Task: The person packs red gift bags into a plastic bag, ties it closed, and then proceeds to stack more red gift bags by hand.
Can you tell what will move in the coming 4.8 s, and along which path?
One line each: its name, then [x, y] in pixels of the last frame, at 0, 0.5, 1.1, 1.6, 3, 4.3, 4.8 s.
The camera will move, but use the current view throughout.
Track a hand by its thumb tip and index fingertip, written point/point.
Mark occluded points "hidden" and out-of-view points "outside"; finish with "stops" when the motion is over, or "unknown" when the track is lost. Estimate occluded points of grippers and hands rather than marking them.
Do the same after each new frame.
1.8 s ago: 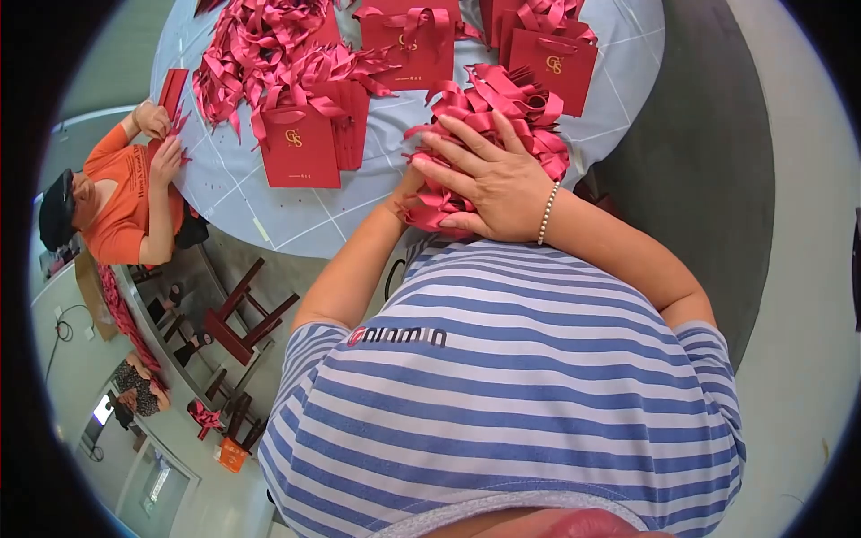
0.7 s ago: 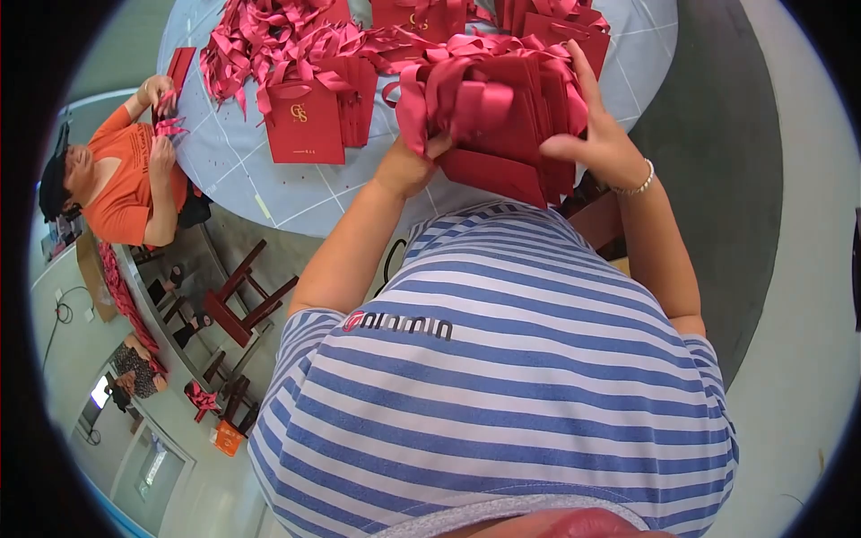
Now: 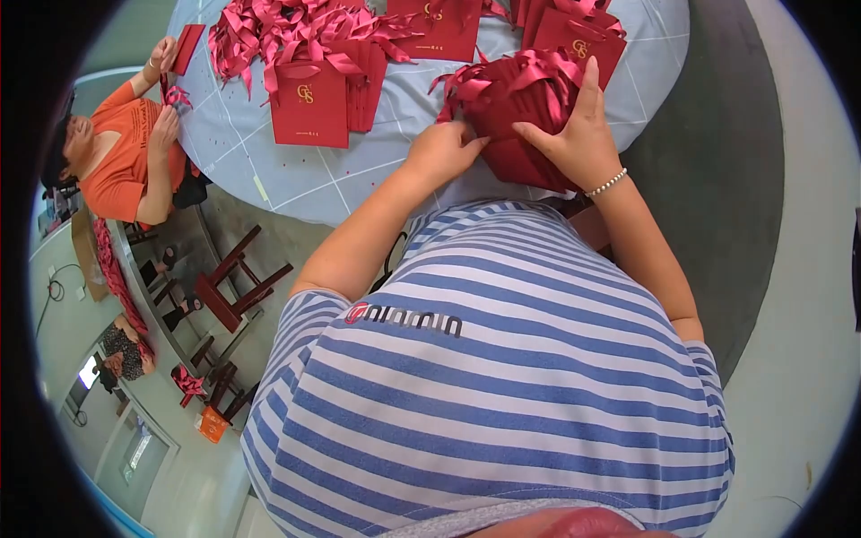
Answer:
thick stack of red gift bags: [525, 121] [519, 123] [521, 123] [528, 120] [548, 122] stops
left hand: [480, 145]/[469, 143] [534, 122]/[525, 99] [520, 130]/[470, 79] [537, 144]/[446, 56] [533, 145]/[435, 56] [505, 129]/[422, 58] [503, 128]/[423, 56]
right hand: [519, 128]/[595, 59] [528, 106]/[549, 74] [566, 159]/[575, 103] [557, 163]/[579, 102] [557, 158]/[563, 130] [547, 158]/[561, 138] [556, 154]/[568, 136]

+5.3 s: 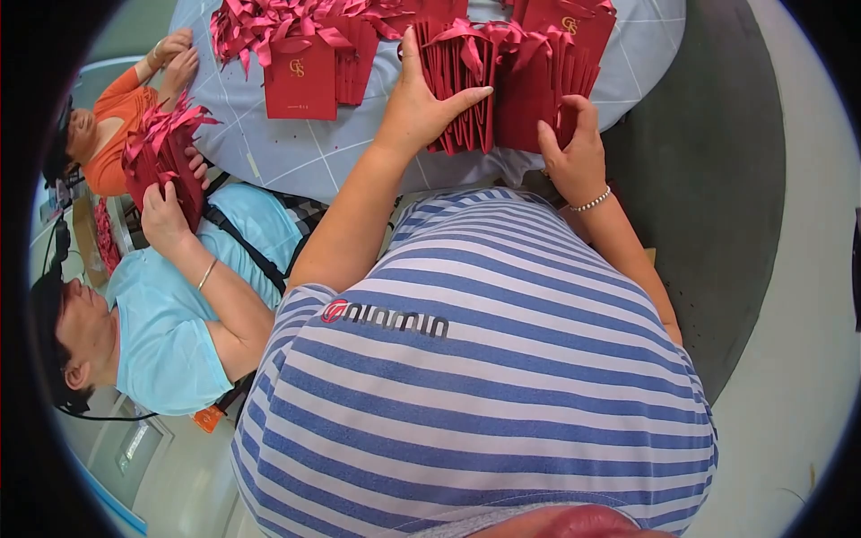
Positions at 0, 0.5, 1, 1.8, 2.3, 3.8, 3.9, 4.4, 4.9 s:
thick stack of red gift bags: [538, 91] [538, 90] [540, 90] [533, 89] [529, 84] [512, 81] [519, 82] [519, 88] [520, 96]
thin stack of red gift bags: hidden [463, 87] [461, 87] [457, 86] [467, 83] [412, 78] [410, 59] [545, 85] outside
left hand: [485, 97]/[405, 32] [492, 91]/[420, 32] [487, 84]/[416, 28] [453, 72]/[418, 32] [469, 73]/[433, 32] [395, 92]/[339, 28] [384, 69]/[332, 11] [494, 74]/[517, 43] [326, 8]/outside
right hand: [537, 127]/[555, 105] [496, 152]/[532, 107] [506, 145]/[530, 103] [495, 144]/[534, 97] [485, 138]/[524, 94] [513, 121]/[522, 89] [517, 122]/[522, 91] [515, 128]/[527, 94] [540, 131]/[550, 90]

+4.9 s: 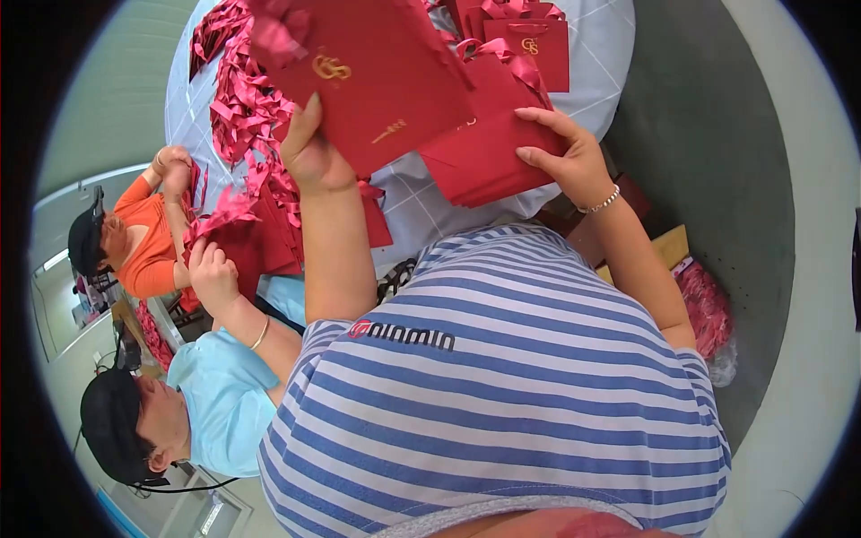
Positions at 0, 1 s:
thick stack of red gift bags: [490, 132] [472, 165]
thin stack of red gift bags: [366, 78] [469, 96]
left hand: [305, 107]/[313, 67] [423, 99]/[420, 66]
right hand: [520, 156]/[515, 117] [540, 130]/[536, 108]

